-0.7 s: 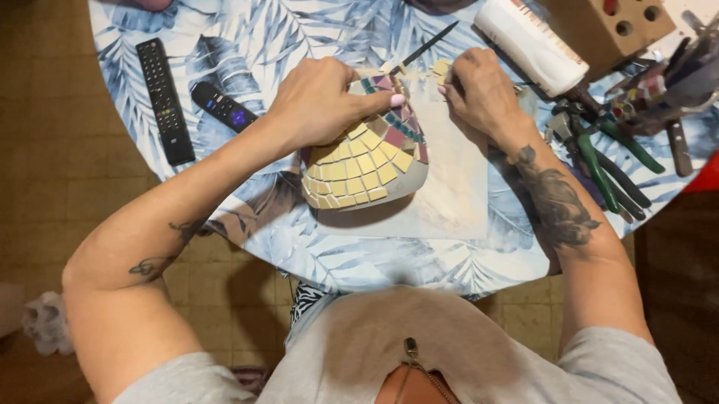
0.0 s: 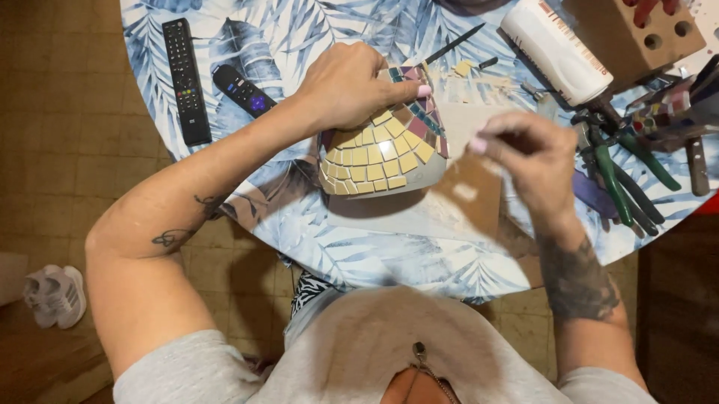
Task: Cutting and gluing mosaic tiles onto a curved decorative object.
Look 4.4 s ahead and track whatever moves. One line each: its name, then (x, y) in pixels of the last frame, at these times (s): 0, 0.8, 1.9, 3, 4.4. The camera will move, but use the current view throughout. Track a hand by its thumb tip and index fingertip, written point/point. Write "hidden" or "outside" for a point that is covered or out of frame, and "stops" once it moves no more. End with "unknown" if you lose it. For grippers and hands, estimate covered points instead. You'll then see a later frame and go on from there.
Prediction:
small yellow mosaic tile: (446, 118) (414, 184) (412, 183) (441, 187) (425, 182)
right hand: (474, 142)/(479, 133) (412, 194)/(424, 176) (402, 192)/(428, 175) (437, 194)/(453, 178) (432, 184)/(433, 173)

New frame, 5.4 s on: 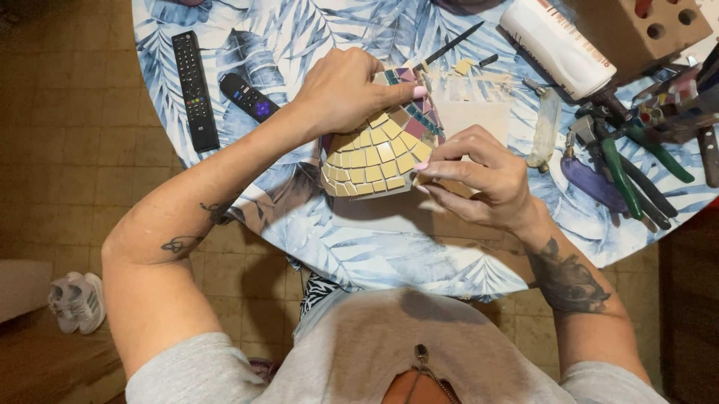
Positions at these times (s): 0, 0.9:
small yellow mosaic tile: (418, 177) (454, 156)
right hand: (423, 181)/(420, 166) (447, 169)/(462, 139)

